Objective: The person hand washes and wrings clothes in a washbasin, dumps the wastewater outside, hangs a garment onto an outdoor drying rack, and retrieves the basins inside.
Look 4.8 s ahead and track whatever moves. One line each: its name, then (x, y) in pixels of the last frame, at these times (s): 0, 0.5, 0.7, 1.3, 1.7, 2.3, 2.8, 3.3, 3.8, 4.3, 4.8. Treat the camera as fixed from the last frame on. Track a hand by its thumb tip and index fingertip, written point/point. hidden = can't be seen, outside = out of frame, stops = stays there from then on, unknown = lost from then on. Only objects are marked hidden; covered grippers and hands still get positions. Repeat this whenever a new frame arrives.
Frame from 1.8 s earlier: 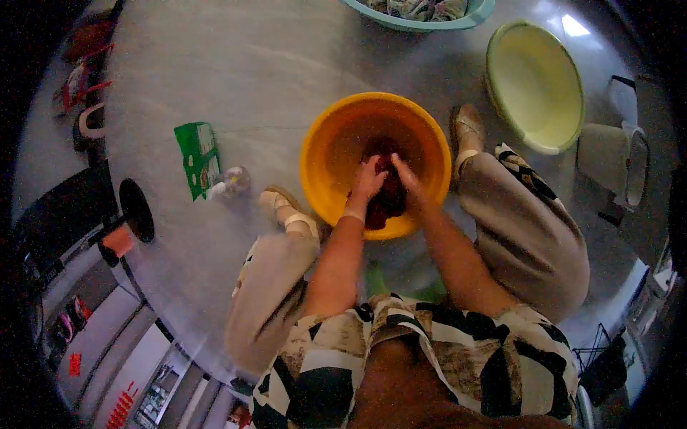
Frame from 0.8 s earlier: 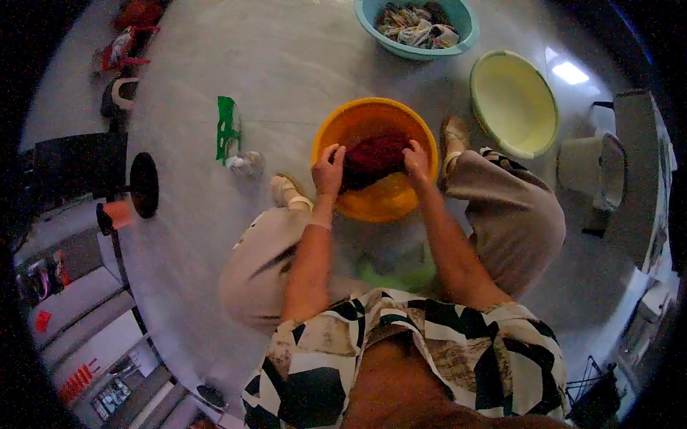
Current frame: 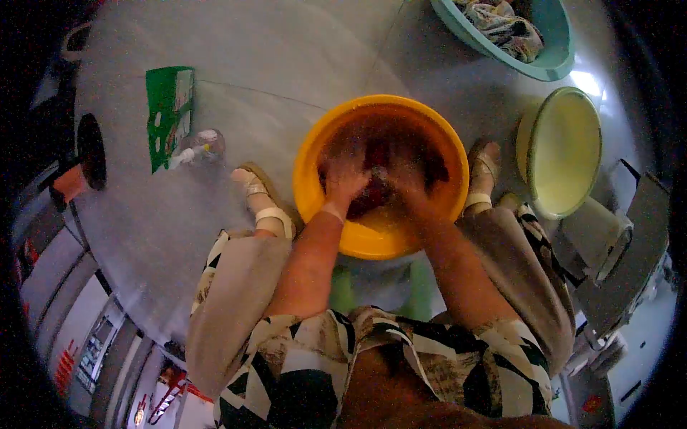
dark red garment: (377, 177) (384, 185) (378, 201) (398, 297) (390, 223) (381, 165) (376, 175) (389, 258) (381, 218) (370, 252) (372, 251)
left hand: (370, 169)/(361, 142) (366, 172)/(362, 149) (361, 186)/(361, 165) (391, 356)/(416, 346) (337, 207)/(347, 174) (361, 176)/(360, 159) (380, 206)/(380, 190) (354, 224)/(356, 202) (364, 216)/(359, 190) (435, 302)/(425, 290) (342, 219)/(338, 215)
right hand: (382, 167)/(391, 140) (399, 160)/(402, 149) (396, 191)/(396, 173) (433, 239)/(442, 211) (437, 189)/(446, 167) (387, 173)/(385, 153) (405, 180)/(412, 175) (419, 304)/(400, 270) (436, 237)/(408, 219) (398, 233)/(374, 221) (377, 255)/(365, 222)

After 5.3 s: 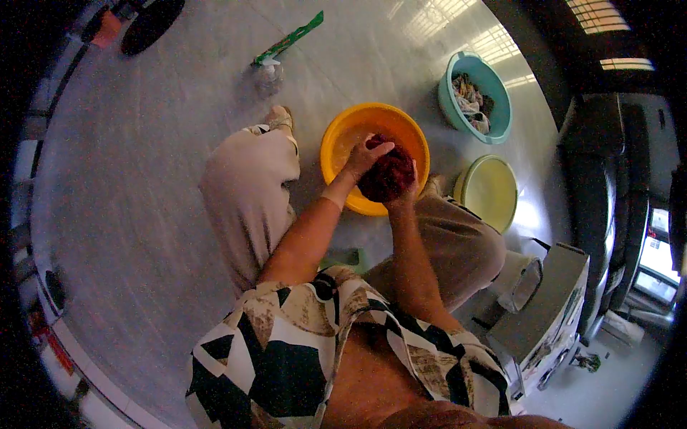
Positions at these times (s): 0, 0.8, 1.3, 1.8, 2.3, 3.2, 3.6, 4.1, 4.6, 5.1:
dark red garment: (386, 173) (401, 185) (381, 179) (389, 177) (390, 163) (405, 154) (383, 153) (368, 167) (373, 166) (402, 151)
left hand: (392, 145)/(387, 139) (406, 159)/(398, 154) (385, 157)/(387, 163) (392, 178)/(380, 157) (388, 146)/(381, 133) (408, 139)/(421, 125) (361, 151)/(369, 138) (342, 185)/(353, 171) (365, 154)/(361, 152) (432, 114)/(430, 115)
right hand: (410, 163)/(393, 148) (391, 172)/(394, 161) (397, 164)/(394, 159) (412, 169)/(397, 163) (400, 161)/(397, 155) (421, 155)/(422, 152) (398, 175)/(409, 169) (355, 196)/(363, 178) (381, 174)/(387, 162) (410, 147)/(411, 139)

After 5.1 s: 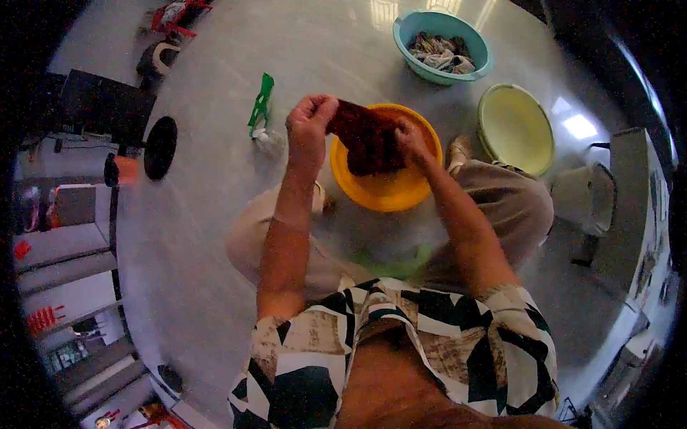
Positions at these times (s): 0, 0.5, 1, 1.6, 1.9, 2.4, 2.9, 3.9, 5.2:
dark red garment: (370, 139) (383, 137) (384, 119) (384, 157) (385, 159) (389, 147) (385, 105) (382, 154) (400, 164)
left hand: (337, 102)/(339, 103) (371, 142)/(364, 126) (369, 109)/(365, 98) (379, 182)/(380, 183) (379, 184)/(379, 184) (386, 129)/(390, 115) (354, 98)/(349, 74) (373, 179)/(371, 169) (403, 178)/(399, 164)
right hand: (393, 129)/(392, 122) (394, 105)/(387, 104) (415, 120)/(418, 108) (393, 177)/(386, 166) (398, 189)/(396, 170) (408, 149)/(402, 138) (422, 69)/(413, 56) (389, 171)/(388, 162) (411, 156)/(399, 149)

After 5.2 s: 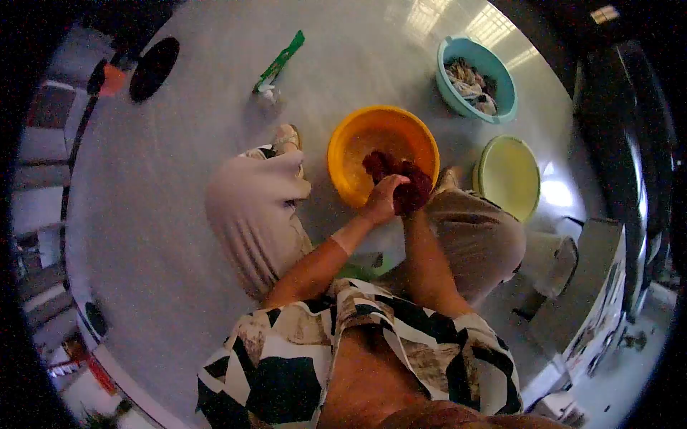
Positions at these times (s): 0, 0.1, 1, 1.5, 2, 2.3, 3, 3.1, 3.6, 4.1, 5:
dark red garment: (404, 180) (395, 179) (388, 171) (384, 170) (405, 169) (403, 170) (376, 165) (377, 167) (380, 158) (437, 143) (433, 124)
left hand: (404, 197)/(406, 182) (395, 201)/(395, 184) (369, 152)/(364, 145) (379, 140)/(390, 141) (405, 158)/(400, 147) (413, 164)/(403, 155) (374, 148)/(374, 147) (374, 140)/(381, 145) (372, 142)/(375, 139) (443, 135)/(439, 126) (422, 91)/(415, 98)
right hand: (415, 175)/(405, 163) (406, 173)/(398, 162) (421, 159)/(403, 150) (403, 156)/(389, 148) (432, 162)/(411, 153) (415, 156)/(402, 148) (411, 159)/(412, 154) (407, 160)/(408, 155) (412, 153)/(415, 146) (464, 142)/(434, 124) (448, 109)/(451, 114)

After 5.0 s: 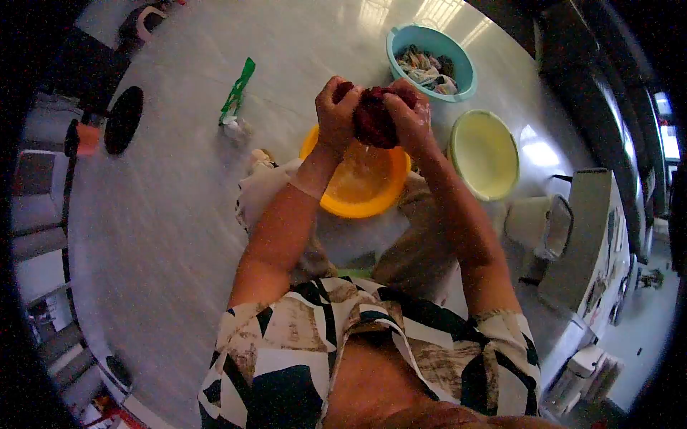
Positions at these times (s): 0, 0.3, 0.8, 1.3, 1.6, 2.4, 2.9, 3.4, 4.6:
dark red garment: (375, 115) (377, 118) (378, 102) (381, 108) (373, 108) (362, 139) (378, 101) (351, 107) (350, 111)
left hand: (357, 88)/(352, 96) (371, 102)/(370, 99) (380, 74)/(364, 73) (383, 84)/(366, 87) (371, 79)/(364, 87) (360, 98)/(369, 104) (343, 88)/(370, 84) (292, 82)/(314, 73) (303, 77)/(329, 74)
right hand: (384, 97)/(390, 101) (387, 100)/(394, 103) (386, 79)/(383, 81) (390, 77)/(386, 80) (378, 83)/(385, 86) (374, 118)/(379, 118) (420, 77)/(412, 76) (398, 90)/(408, 76) (383, 120)/(380, 81)

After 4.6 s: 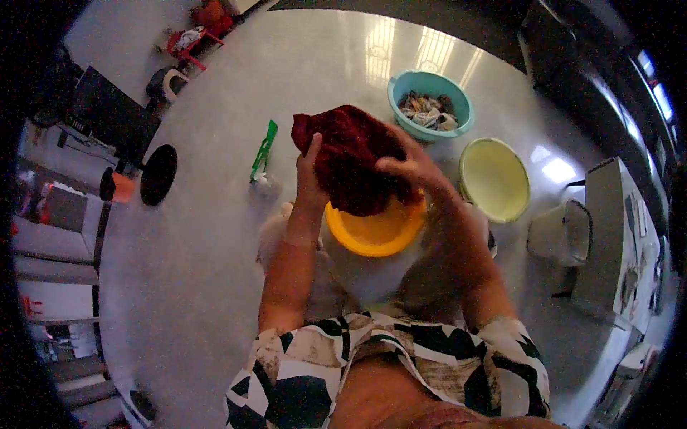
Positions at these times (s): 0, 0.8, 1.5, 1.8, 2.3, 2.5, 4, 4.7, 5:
dark red garment: (354, 158) (406, 133) (397, 151) (378, 151) (368, 176) (371, 172) (394, 209) (392, 224) (379, 221)
left hand: (315, 135)/(335, 130) (324, 135)/(333, 134) (390, 182)/(361, 134) (365, 154)/(359, 136) (362, 161)/(366, 142) (362, 165)/(360, 135) (407, 174)/(413, 160) (398, 199)/(388, 175) (366, 192)/(392, 177)
right hand: (379, 160)/(374, 130) (482, 79)/(438, 54) (378, 110)/(343, 61) (410, 121)/(397, 82) (393, 174)/(385, 135) (397, 142)/(397, 111) (367, 146)/(371, 137) (363, 164)/(372, 159) (350, 157)/(338, 158)

